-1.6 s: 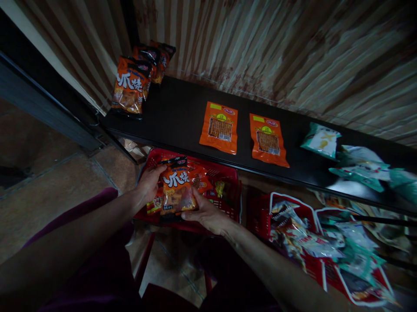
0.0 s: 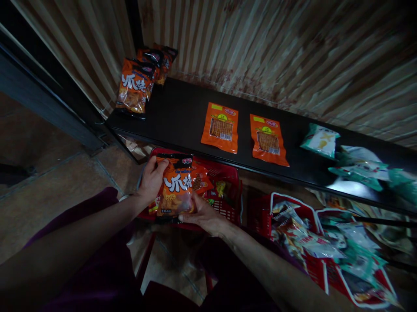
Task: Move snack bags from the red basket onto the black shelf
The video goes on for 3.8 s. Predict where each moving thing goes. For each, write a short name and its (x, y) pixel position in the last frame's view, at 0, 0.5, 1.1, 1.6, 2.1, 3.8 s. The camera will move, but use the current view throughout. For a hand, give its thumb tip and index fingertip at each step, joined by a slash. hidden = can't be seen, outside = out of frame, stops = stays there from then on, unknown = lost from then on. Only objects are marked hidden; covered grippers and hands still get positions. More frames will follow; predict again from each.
orange and black snack bag: (175, 188) (183, 169) (188, 155) (194, 143) (184, 114) (179, 75)
left hand: (168, 161)/(165, 164) (179, 140)/(179, 144) (180, 154)/(183, 146) (185, 148)/(185, 137) (168, 130)/(167, 119) (173, 97)/(167, 87)
right hand: (179, 219)/(178, 196) (183, 196)/(184, 180) (187, 180)/(189, 163) (190, 168)/(194, 153) (180, 132)/(186, 123) unknown

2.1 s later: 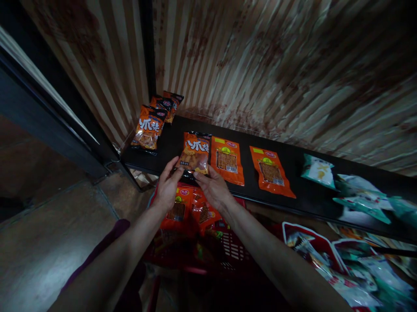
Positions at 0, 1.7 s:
orange and black snack bag: (195, 155) (185, 116)
left hand: (181, 169)/(178, 158) (180, 134)/(174, 125)

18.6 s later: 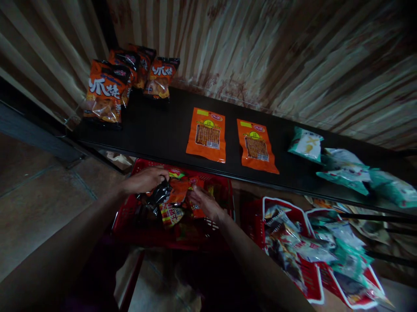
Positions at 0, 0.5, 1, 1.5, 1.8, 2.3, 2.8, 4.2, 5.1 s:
orange and black snack bag: (173, 191) (178, 200) (182, 202) (173, 205) (161, 216) (159, 217) (156, 220) (156, 207) (169, 199)
left hand: (161, 181)/(165, 186) (168, 176)/(171, 177) (172, 183)/(170, 185) (158, 177)/(158, 181) (155, 180)/(155, 183) (157, 179)/(156, 181) (164, 179)/(162, 180) (151, 169)/(152, 173) (153, 179)/(156, 172)
right hand: (194, 187)/(191, 187) (195, 196)/(192, 197) (198, 196)/(195, 198) (194, 206)/(193, 205) (180, 230)/(181, 221) (175, 238)/(170, 217) (172, 234)/(169, 216) (174, 226)/(178, 218) (189, 208)/(193, 206)

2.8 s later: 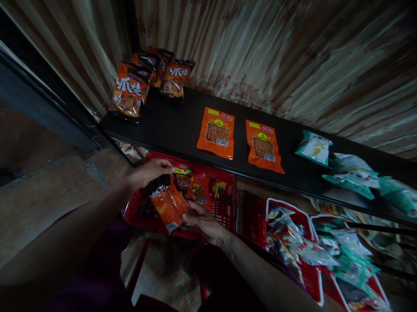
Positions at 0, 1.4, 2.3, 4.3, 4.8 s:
orange and black snack bag: (169, 205) (168, 194) (179, 189) (182, 184) (179, 193)
left hand: (176, 169)/(174, 171) (164, 161)/(165, 165) (166, 170)/(169, 164) (164, 167)/(164, 165) (168, 171)/(165, 167)
right hand: (183, 216)/(179, 203) (185, 210)/(187, 206) (197, 197)/(201, 197) (197, 200)/(202, 187) (191, 203)/(192, 186)

